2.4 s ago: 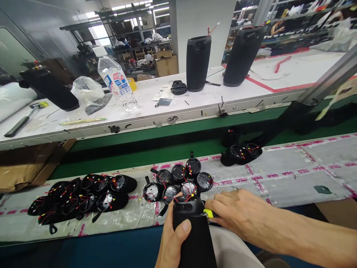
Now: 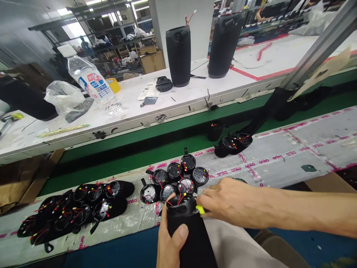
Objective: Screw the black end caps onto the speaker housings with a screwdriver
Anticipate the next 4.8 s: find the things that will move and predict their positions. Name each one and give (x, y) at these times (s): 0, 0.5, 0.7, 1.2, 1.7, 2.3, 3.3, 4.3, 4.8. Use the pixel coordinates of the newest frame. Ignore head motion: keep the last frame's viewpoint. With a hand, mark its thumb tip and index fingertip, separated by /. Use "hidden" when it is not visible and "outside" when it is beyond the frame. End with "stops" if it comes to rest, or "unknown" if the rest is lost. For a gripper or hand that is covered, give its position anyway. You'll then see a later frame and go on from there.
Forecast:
yellow and black utility knife: (202, 211) (201, 211) (202, 212) (202, 212) (202, 212) (207, 191) (211, 214) (200, 211) (202, 213)
black cylindrical speaker housing: (191, 234) (189, 234) (189, 235) (189, 236) (190, 233) (188, 230) (190, 226) (184, 231) (186, 231)
left hand: (183, 222)/(173, 196) (185, 219)/(171, 195) (187, 220)/(172, 197) (190, 219)/(172, 200) (190, 218)/(172, 200) (176, 219)/(171, 196) (178, 217)/(172, 201) (181, 218)/(169, 194) (186, 222)/(168, 196)
right hand: (207, 211)/(209, 209) (203, 212)/(207, 211) (205, 210)/(206, 210) (210, 209)/(208, 215) (221, 210)/(211, 215) (202, 196)/(206, 198) (198, 208)/(190, 199) (199, 213)/(200, 208) (205, 208)/(207, 211)

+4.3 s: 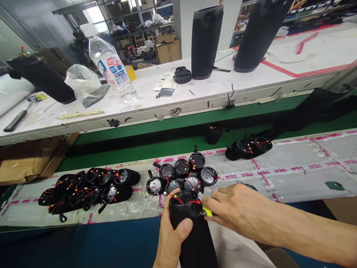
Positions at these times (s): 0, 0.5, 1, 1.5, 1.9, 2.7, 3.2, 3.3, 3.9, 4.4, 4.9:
yellow and black utility knife: (209, 213) (211, 215) (208, 210) (212, 209) (212, 211) (238, 196) (222, 190) (216, 177) (202, 134) (220, 124) (216, 165)
black cylindrical speaker housing: (193, 232) (194, 233) (196, 232) (198, 233) (198, 233) (176, 223) (131, 208) (131, 200) (138, 187) stops
black cylindrical speaker housing: (214, 134) (214, 134) (214, 134) (214, 134) (214, 134) (214, 134) (214, 134) (214, 134) (197, 137) (195, 136) (188, 212)
left hand: (189, 217)/(176, 190) (195, 222)/(175, 192) (194, 219)/(177, 191) (193, 219)/(180, 189) (198, 219)/(179, 190) (168, 210)/(156, 192) (135, 205)/(118, 201) (136, 197)/(119, 195) (142, 191)/(125, 183) unknown
right hand: (208, 214)/(209, 209) (215, 211)/(216, 214) (208, 211)/(212, 207) (210, 209)/(215, 207) (210, 210)/(217, 208) (230, 195)/(223, 191) (215, 190)/(212, 188) (211, 177)/(209, 174) (203, 137)/(201, 134) (212, 134)/(216, 133) (209, 176)/(202, 165)

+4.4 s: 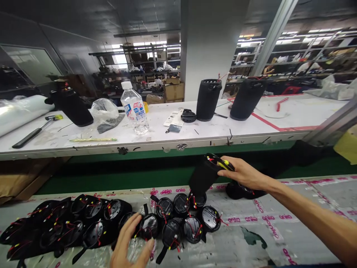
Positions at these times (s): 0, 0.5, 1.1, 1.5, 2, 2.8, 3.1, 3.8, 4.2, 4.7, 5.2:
yellow and black utility knife: (224, 163) (226, 209) (217, 248) (220, 264) (216, 264) outside outside outside outside outside outside
black cylindrical speaker housing: (204, 175) outside outside outside outside outside outside outside outside outside outside
right hand: (217, 172)/(221, 171) (219, 222)/(211, 207) (218, 252)/(217, 250) (218, 267)/(223, 267) outside/(222, 267) (211, 266)/(207, 248) outside/(204, 254) outside outside outside outside

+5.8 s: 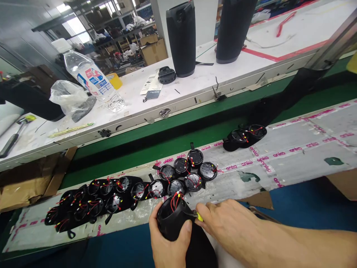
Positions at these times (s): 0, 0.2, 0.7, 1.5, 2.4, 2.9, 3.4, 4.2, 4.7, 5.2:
yellow and black utility knife: (200, 217) (199, 217) (193, 215) (199, 209) (202, 211) (205, 207) (206, 209) (213, 190) (218, 213) (217, 212)
black cylindrical speaker housing: (186, 233) (186, 233) (187, 232) (189, 234) (192, 234) (196, 236) (196, 237) (195, 234) (199, 224) (194, 231)
left hand: (183, 216)/(162, 204) (183, 216)/(161, 205) (176, 215)/(161, 203) (179, 220)/(172, 195) (183, 227)/(178, 195) (184, 220)/(177, 191) (192, 224)/(178, 193) (181, 214)/(178, 191) (185, 206)/(161, 190) (190, 218)/(175, 191)
right hand: (207, 218)/(206, 224) (209, 219)/(206, 225) (196, 220)/(199, 221) (204, 204)/(202, 206) (202, 213)/(207, 210) (205, 207)/(208, 205) (205, 209)/(209, 205) (205, 197)/(201, 191) (207, 217)/(195, 194) unknown

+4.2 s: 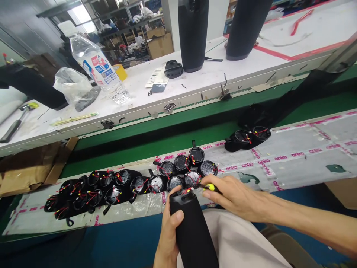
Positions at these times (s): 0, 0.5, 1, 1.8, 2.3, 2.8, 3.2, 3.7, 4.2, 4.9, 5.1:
yellow and black utility knife: (213, 188) (217, 210) (216, 210) (214, 208) (216, 208) (217, 209) (212, 213) (225, 194) (226, 193) (230, 192) (227, 190)
black cylindrical speaker housing: (193, 229) (197, 221) (192, 226) (198, 229) (200, 230) (201, 230) (199, 229) (192, 234) (192, 235) (196, 238) (197, 237)
left hand: (180, 210)/(177, 187) (185, 202)/(161, 185) (189, 214)/(175, 187) (202, 215)/(182, 186) (204, 212)/(183, 188) (205, 214)/(182, 190) (200, 210)/(179, 189) (198, 217)/(180, 187) (199, 217)/(182, 187) (203, 220)/(185, 191) (201, 219)/(184, 190)
right hand: (204, 194)/(201, 189) (206, 214)/(194, 191) unknown

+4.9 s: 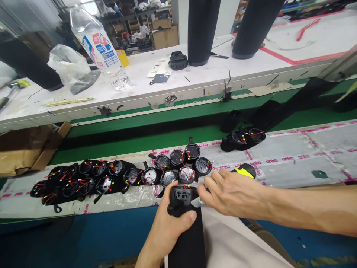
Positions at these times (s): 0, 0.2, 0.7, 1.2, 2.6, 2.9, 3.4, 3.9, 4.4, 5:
yellow and black utility knife: (223, 186) (220, 184) (207, 202) (205, 205) (201, 202) (201, 202) (218, 193) (220, 195) (204, 196) (204, 196)
black cylindrical speaker housing: (186, 227) (188, 225) (186, 226) (186, 225) (185, 226) (184, 225) (185, 226) (185, 224) (181, 222) (178, 221)
left hand: (195, 210)/(179, 183) (193, 209)/(178, 182) (194, 211)/(176, 181) (196, 209)/(175, 181) (186, 204)/(171, 183) (187, 202)/(169, 180) (190, 202)/(172, 181) (189, 200)/(171, 182) (181, 195)/(169, 180) (163, 194)/(163, 181)
right hand: (211, 188)/(204, 187) (212, 188)/(207, 190) (213, 196)/(209, 200) (218, 199)/(211, 202) (206, 194)/(202, 198) (208, 195)/(206, 198) (213, 195)/(206, 198) (210, 197)/(204, 199) (203, 195)/(205, 197) (200, 202)/(197, 194)

